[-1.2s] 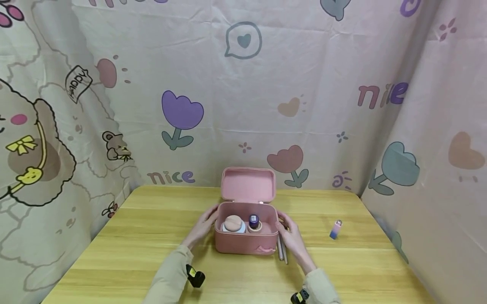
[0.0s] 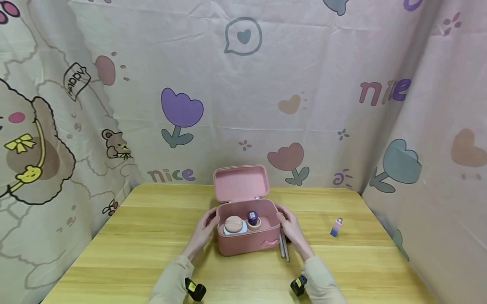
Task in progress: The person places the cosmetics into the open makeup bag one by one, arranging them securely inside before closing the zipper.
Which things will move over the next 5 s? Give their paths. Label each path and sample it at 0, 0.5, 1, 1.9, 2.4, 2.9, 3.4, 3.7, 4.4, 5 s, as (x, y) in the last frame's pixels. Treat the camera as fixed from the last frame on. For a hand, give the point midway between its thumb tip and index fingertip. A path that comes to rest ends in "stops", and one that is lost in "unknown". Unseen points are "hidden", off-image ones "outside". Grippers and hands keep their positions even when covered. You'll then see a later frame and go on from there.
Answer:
left hand: (213, 214) (212, 217) (210, 221) (196, 209) (188, 191) (189, 191) (188, 198) (188, 201) (190, 205) (191, 210)
right hand: (272, 210) (275, 212) (270, 219) (266, 219) (267, 219) (268, 218) (268, 216) (267, 214) (268, 210) (267, 209)

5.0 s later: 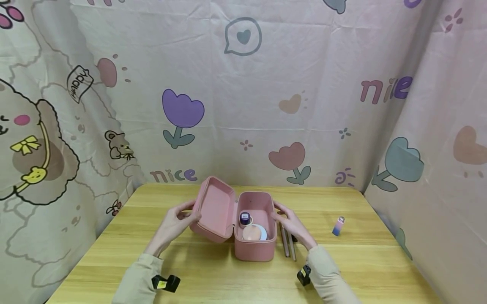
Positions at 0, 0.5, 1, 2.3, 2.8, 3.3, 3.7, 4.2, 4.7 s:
pink fine-tipped makeup brush: (285, 240) (285, 240) (285, 240) (282, 238) (283, 229) (284, 214) (286, 204) (280, 196) (268, 192)
right hand: (268, 209) (288, 212) (288, 231) (279, 237) (278, 231) (280, 214) (282, 205) (276, 192) (262, 189)

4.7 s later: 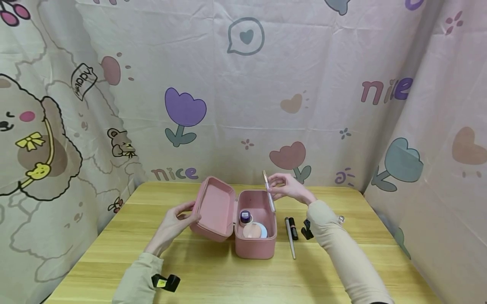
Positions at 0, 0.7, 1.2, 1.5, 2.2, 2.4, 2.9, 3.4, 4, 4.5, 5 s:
pink fine-tipped makeup brush: (269, 191) (262, 199) (259, 204) (259, 219) stops
right hand: (263, 188) (255, 197) (255, 198) (258, 196) (276, 200) (280, 209) (285, 228) stops

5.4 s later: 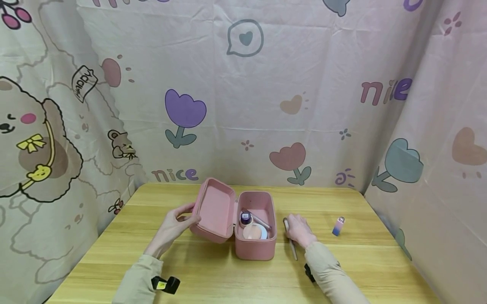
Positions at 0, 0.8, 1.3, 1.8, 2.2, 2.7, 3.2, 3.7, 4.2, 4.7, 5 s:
pale makeup brush with dark bristles: (291, 240) (288, 224) (287, 212) (287, 201) (283, 193) (274, 190) (264, 195) (262, 198) (258, 214) stops
right hand: (286, 233) (282, 222) (283, 210) (283, 197) (278, 190) (268, 187) (258, 192) (255, 196) (265, 194) (272, 198) (274, 198)

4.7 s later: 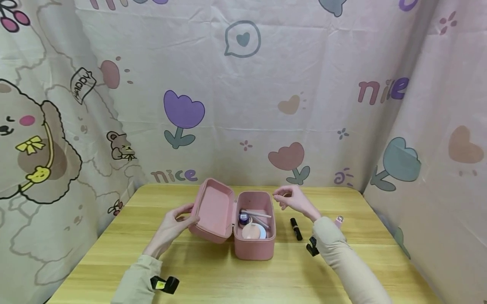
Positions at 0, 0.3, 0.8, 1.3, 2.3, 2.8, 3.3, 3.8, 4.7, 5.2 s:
black lipstick tube: (296, 229) (296, 229) (296, 229) (297, 229) (297, 228) (294, 219) (293, 207) (290, 194) (266, 197) (262, 200)
right hand: (270, 198) (272, 198) (292, 215) (292, 228) (292, 229) (289, 217) (289, 202) (288, 189) (260, 191) (257, 195)

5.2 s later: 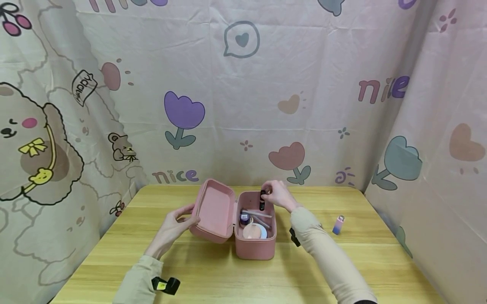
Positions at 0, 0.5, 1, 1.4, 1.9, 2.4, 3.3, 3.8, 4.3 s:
right hand: (257, 195) (254, 198) (255, 202) (254, 201) (263, 193) (297, 190) (342, 214) (339, 219) (338, 220)

